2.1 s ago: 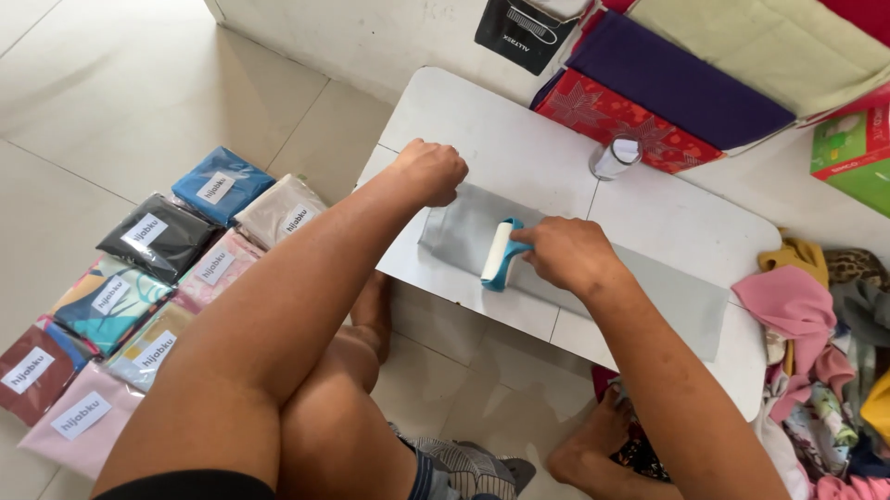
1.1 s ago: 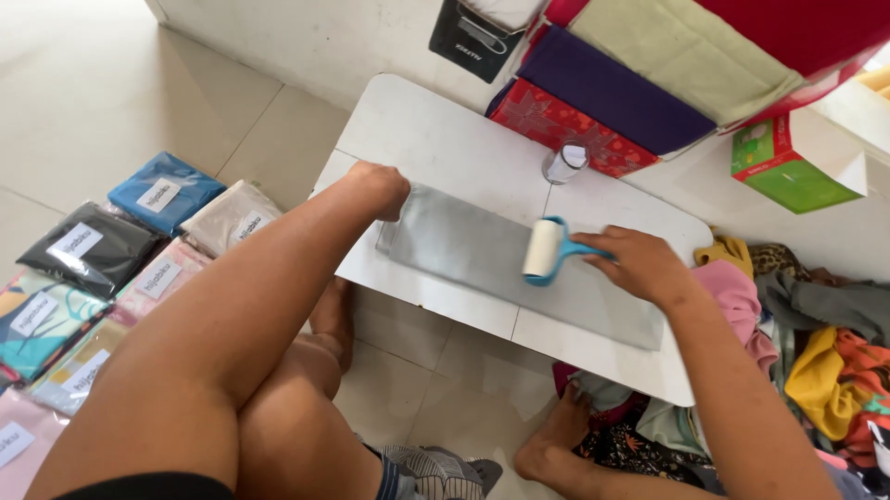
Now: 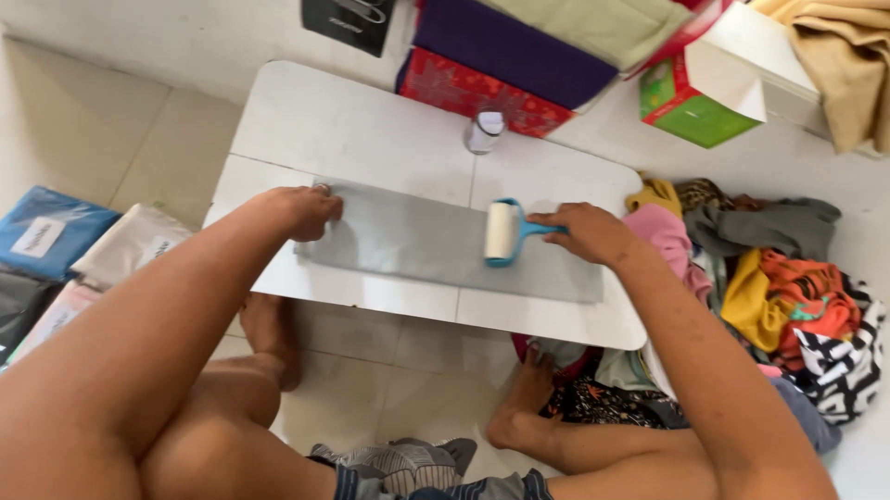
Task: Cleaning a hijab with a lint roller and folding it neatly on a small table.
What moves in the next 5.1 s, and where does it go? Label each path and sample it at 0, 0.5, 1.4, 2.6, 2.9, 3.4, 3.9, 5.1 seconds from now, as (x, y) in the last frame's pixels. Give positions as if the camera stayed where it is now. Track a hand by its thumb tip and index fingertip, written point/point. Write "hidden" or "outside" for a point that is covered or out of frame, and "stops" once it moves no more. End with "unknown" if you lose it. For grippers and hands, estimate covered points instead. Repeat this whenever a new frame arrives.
blue-handled lint roller: (512, 231) (621, 253) (587, 245) (627, 291) (540, 274) (339, 244) (505, 232) (591, 250)
light gray hijab: (452, 244) (456, 242) (458, 243) (461, 245) (459, 246) (471, 252) (456, 246) (458, 243)
left hand: (310, 220)/(333, 212) (324, 221)/(333, 209) (319, 242)/(331, 230) (318, 251)/(332, 233) (318, 228)/(334, 219) (318, 207)/(333, 200) (319, 216)/(332, 207) (324, 239)/(328, 215)
right hand: (548, 237)/(529, 219) (654, 258)/(643, 242) (619, 259)/(620, 252) (658, 301)/(641, 281) (569, 279)/(551, 257) (370, 257)/(355, 237) (534, 232)/(522, 219) (643, 257)/(606, 239)

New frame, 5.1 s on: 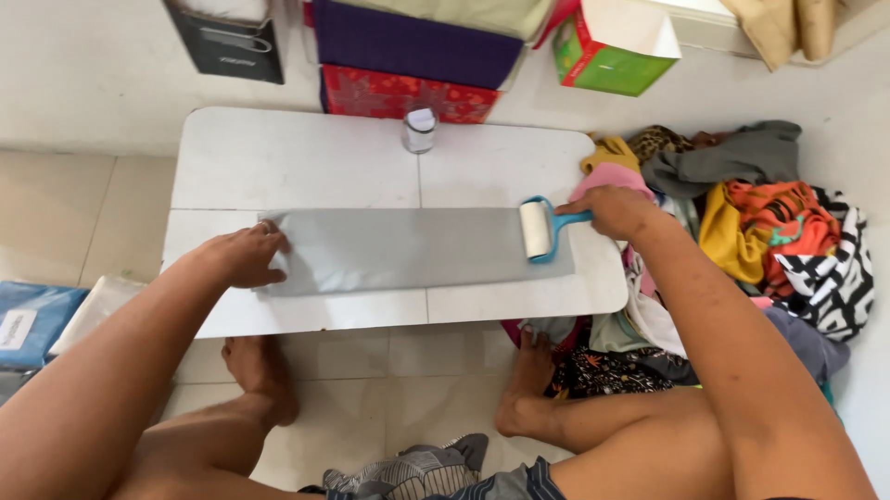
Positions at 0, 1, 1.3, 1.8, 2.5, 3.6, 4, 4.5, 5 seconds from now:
blue-handled lint roller: (547, 226) (636, 32) (640, 57) stops
light gray hijab: (416, 249) (416, 249) (423, 250) (428, 248) (425, 253) (430, 266) (416, 265) (418, 263) (430, 262)
left hand: (279, 274)/(280, 250) (281, 283)/(279, 257) (305, 225)/(297, 200) (431, 224)/(419, 186) (477, 231)/(439, 197) (382, 243)/(363, 227) (355, 245)/(323, 217) (410, 273)/(393, 236) (404, 276)/(398, 223)
right hand: (598, 222)/(558, 212) (650, 61)/(667, 26) outside (545, 213)/(580, 216) (560, 223)/(574, 231) (456, 214)/(464, 200) (452, 246)/(457, 229) (429, 262)/(433, 228) (493, 174)/(502, 129)

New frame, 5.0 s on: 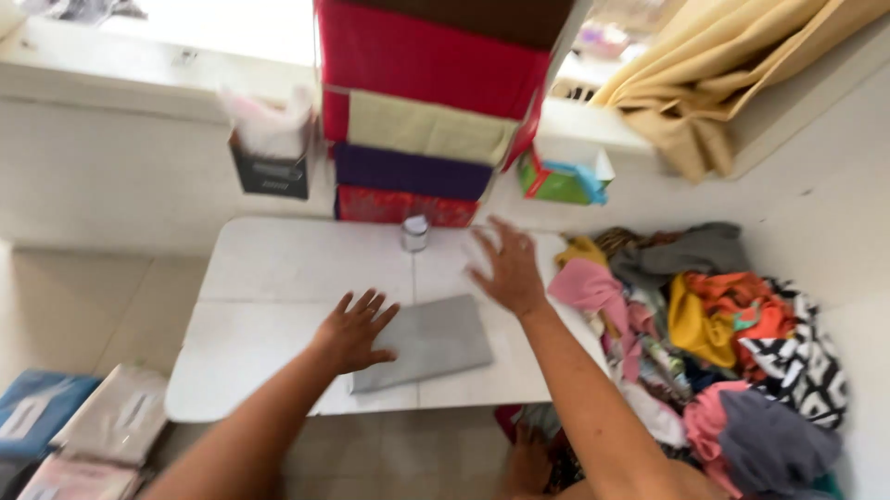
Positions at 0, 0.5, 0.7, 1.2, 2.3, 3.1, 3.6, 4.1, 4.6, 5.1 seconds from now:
blue-handled lint roller: (578, 176) (571, 170) (582, 129) (429, 329) (442, 318) (370, 330) (353, 335) (405, 323) (438, 319) (440, 321)
left hand: (396, 354)/(393, 307) (379, 337)/(380, 323) (367, 348)/(377, 335) (367, 375)/(374, 341) (359, 365)/(368, 339) (326, 334)/(329, 327) (328, 337)/(330, 331) (349, 363)/(365, 332) (345, 374)/(364, 339) (344, 374)/(363, 340)
right hand: (473, 264)/(478, 229) (581, 180)/(597, 146) (601, 164)/(607, 127) (464, 319)/(441, 313) (470, 313)/(454, 304) (392, 326)/(377, 318) (376, 330)/(362, 321) (436, 319)/(423, 311) (470, 314)/(452, 303) (470, 315)/(452, 306)

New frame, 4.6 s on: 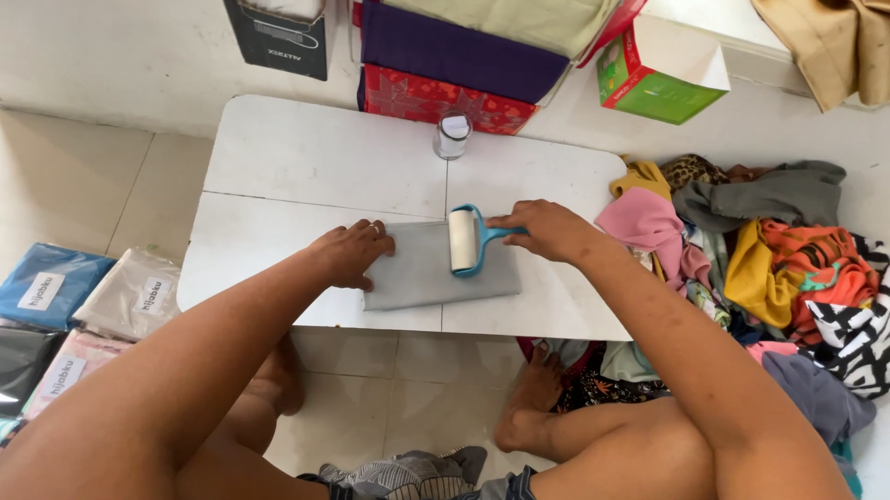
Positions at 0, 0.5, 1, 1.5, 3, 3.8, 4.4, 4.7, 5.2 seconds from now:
blue-handled lint roller: (473, 239) (475, 242) (505, 278) (485, 284) (378, 278) (402, 252) (385, 251) (375, 253) (517, 239)
left hand: (366, 288)/(389, 252) (366, 288)/(388, 253) (367, 290)/(387, 266) (364, 292)/(375, 278) (351, 246)/(362, 241) (344, 242)/(370, 228) (336, 240)/(357, 230) (353, 250)/(361, 245) (361, 275)/(371, 265)
right hand: (510, 239)/(492, 223) (511, 240)/(491, 227) (538, 274)/(519, 260) (522, 286)/(503, 270) (405, 280)/(391, 264) (431, 252)/(415, 236) (413, 247)/(399, 237) (414, 253)/(391, 235) (549, 241)/(530, 225)

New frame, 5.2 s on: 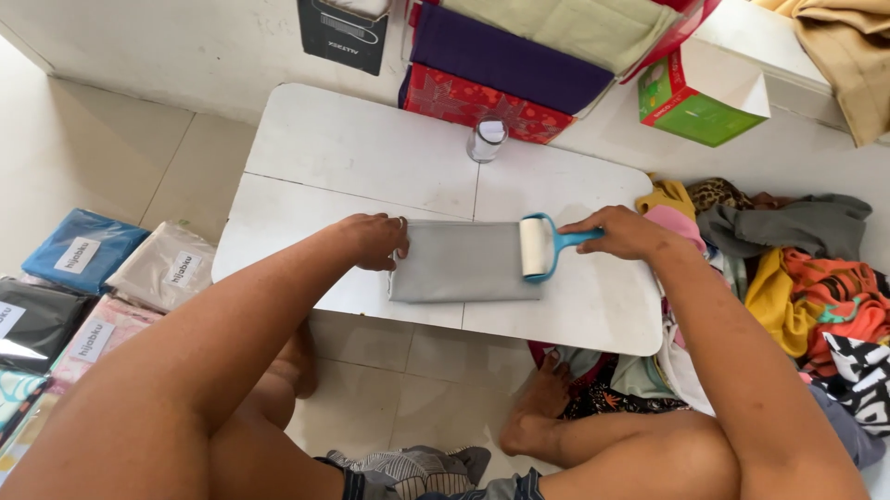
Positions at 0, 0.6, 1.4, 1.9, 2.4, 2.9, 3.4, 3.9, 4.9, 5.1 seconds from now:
blue-handled lint roller: (545, 244) (522, 249) (527, 286) (482, 267) (426, 251) (414, 246) (559, 245) (793, 41) (723, 105) (723, 105)
left hand: (390, 266)/(400, 257) (392, 265)/(402, 257) (390, 265)/(400, 257) (380, 248)/(386, 249) (372, 230)/(372, 228) (385, 220)/(390, 217) (394, 249)/(402, 247) (412, 236)/(427, 209) (427, 257)/(443, 233) (425, 255)/(450, 232)
right hand: (577, 248)/(559, 231) (552, 251)/(557, 243) (557, 275)/(562, 265) (511, 269)/(499, 254) (460, 253)/(444, 236) (459, 249)/(433, 233) (608, 252)/(580, 234) (784, 111)/(830, 70) (491, 268)/(482, 211) (500, 259)/(484, 216)

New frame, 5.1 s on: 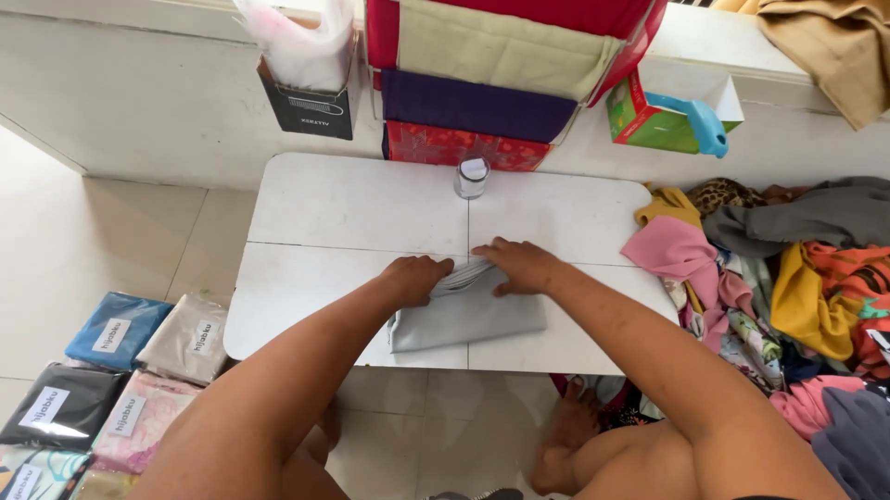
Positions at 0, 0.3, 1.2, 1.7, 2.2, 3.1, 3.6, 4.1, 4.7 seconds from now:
blue-handled lint roller: (694, 115) (694, 115) (694, 115) (694, 115) (696, 84) (467, 258) (524, 252) (505, 268) (481, 274)
light gray hijab: (466, 308) (466, 300) (456, 287) stops
left hand: (421, 298)/(445, 272) (422, 290)/(434, 265) (402, 318)/(416, 284) (411, 306)/(416, 274) (407, 308)/(420, 278) (400, 314)/(413, 284) (403, 307)/(409, 275) (403, 310)/(407, 275) (382, 291)/(384, 276)
right hand: (497, 293)/(477, 252) (522, 290)/(515, 272) (518, 313)/(503, 281) (525, 196)/(537, 157) (735, 86)/(758, 64) (489, 256)/(472, 241) (558, 248)/(533, 232) (541, 268)/(518, 249) (511, 270)/(490, 254)

